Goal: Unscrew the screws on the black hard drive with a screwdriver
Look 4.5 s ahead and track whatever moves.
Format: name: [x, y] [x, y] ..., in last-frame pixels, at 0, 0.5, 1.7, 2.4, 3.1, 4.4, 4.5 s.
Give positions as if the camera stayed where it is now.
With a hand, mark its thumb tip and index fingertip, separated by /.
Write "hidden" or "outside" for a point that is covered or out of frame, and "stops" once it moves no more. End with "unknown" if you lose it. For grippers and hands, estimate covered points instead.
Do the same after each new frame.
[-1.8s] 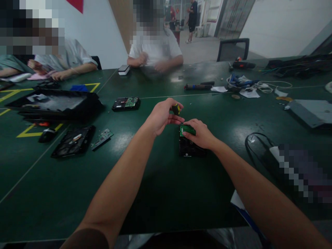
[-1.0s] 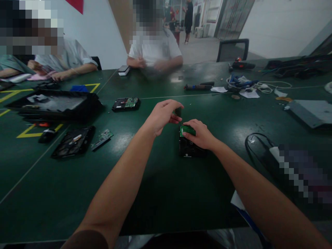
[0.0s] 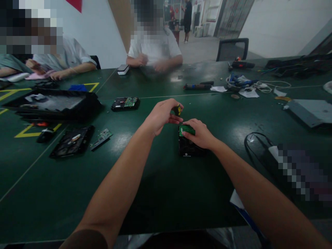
black and yellow screwdriver: [178, 112] [178, 112] [179, 112] [180, 113] [179, 111] [210, 112] [211, 112]
left hand: [179, 103]/[183, 108] [180, 102]/[183, 107] [181, 103]/[183, 106] [184, 103]/[185, 108] [183, 100]/[185, 106] [203, 138]/[179, 123] [210, 145]/[184, 124]
right hand: [184, 132]/[182, 125] [184, 133]/[182, 125] [184, 132]/[182, 124] [184, 133]/[182, 124] [184, 132]/[182, 124] [208, 114]/[208, 106] [209, 115]/[209, 105]

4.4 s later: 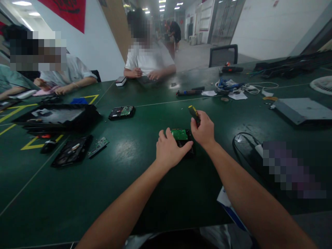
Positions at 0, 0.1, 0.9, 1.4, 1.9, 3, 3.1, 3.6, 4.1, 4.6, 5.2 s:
black hard drive: [182, 144] [182, 144] [145, 164] [143, 163] [143, 163] [119, 176] stops
bright green circuit board: [179, 134] [180, 135] [146, 152] [147, 151] [148, 151] [126, 160] stops
black hard drive: [72, 151] [72, 151] [72, 151] [72, 151] [72, 151] [72, 151] [72, 151] [76, 145] [82, 145] [103, 138] [141, 130]
green circuit board with chips: [98, 147] [98, 147] [98, 147] [98, 147] [98, 147] [98, 147] [98, 147] [101, 142] [104, 140] [120, 136] [156, 130]
left hand: [190, 141]/[169, 127] [197, 147]/[174, 129] [151, 170]/[140, 144] [151, 155]/[143, 143] [151, 155]/[144, 143] [100, 155]/[92, 147] [95, 155]/[82, 145] [97, 147]/[91, 138] [99, 146]/[99, 141] [118, 142]/[118, 137] [163, 135]/[156, 129]

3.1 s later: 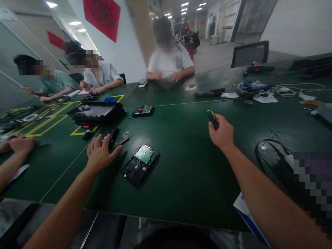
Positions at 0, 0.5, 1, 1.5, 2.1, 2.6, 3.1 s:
black hard drive: [105, 138] [108, 136] [111, 136] [127, 132] [159, 128] [184, 129] [185, 129]
green circuit board with chips: [123, 139] [125, 135] [127, 134] [141, 132] [173, 129] [199, 131] [199, 133]
left hand: [120, 145]/[111, 136] [121, 140]/[118, 131] [123, 138]/[123, 134] [138, 137]/[138, 133] [179, 134]/[172, 128] [210, 138]/[197, 130] [156, 157]/[143, 142]

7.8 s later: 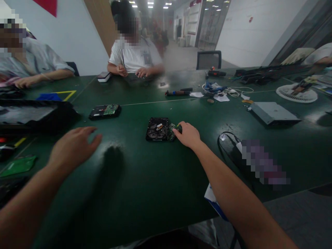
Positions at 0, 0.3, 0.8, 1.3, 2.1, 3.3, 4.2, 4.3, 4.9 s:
black and yellow screwdriver: [179, 129] [179, 129] [185, 128] [187, 126] [190, 123] [193, 126] [197, 125] [195, 125] [188, 128]
black hard drive: [158, 129] [158, 129] [153, 129] [145, 130] [147, 130] [157, 144] [168, 129] stops
green circuit board with chips: [173, 133] [173, 130] [180, 131] [181, 129] [183, 128] [185, 124] [187, 120] [183, 122] [172, 126]
left hand: [112, 135]/[107, 129] [167, 145]/[162, 130] [163, 137]/[157, 124] [166, 145]/[168, 139] [158, 135]/[149, 124] [157, 158]/[152, 129] [167, 139]/[162, 118] [168, 137]/[167, 126] [178, 149]/[176, 151]
right hand: [174, 128]/[178, 127] [173, 130]/[179, 128] [182, 127]/[184, 126] [185, 126]/[187, 125] [186, 124]/[188, 121] [183, 117]/[186, 120] [190, 120]/[194, 114] [187, 120]/[190, 114] [177, 120]/[182, 121]

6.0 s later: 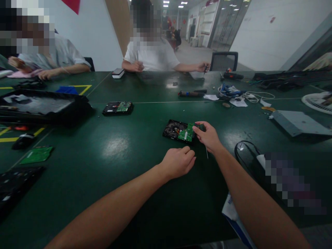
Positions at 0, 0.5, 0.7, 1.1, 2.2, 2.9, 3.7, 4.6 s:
left hand: [195, 158]/[192, 157] [193, 155]/[191, 140] [193, 155]/[191, 140] [193, 155]/[191, 140] [192, 155]/[191, 141] [192, 155]/[191, 139] [191, 155]/[190, 140] [185, 149]/[180, 140]
right hand: [192, 127]/[195, 124] [194, 128]/[194, 126] [193, 129]/[193, 127] [194, 129]/[194, 127] [191, 130]/[193, 127] [190, 130]/[193, 127] [189, 131]/[192, 128] [192, 129]/[191, 132]

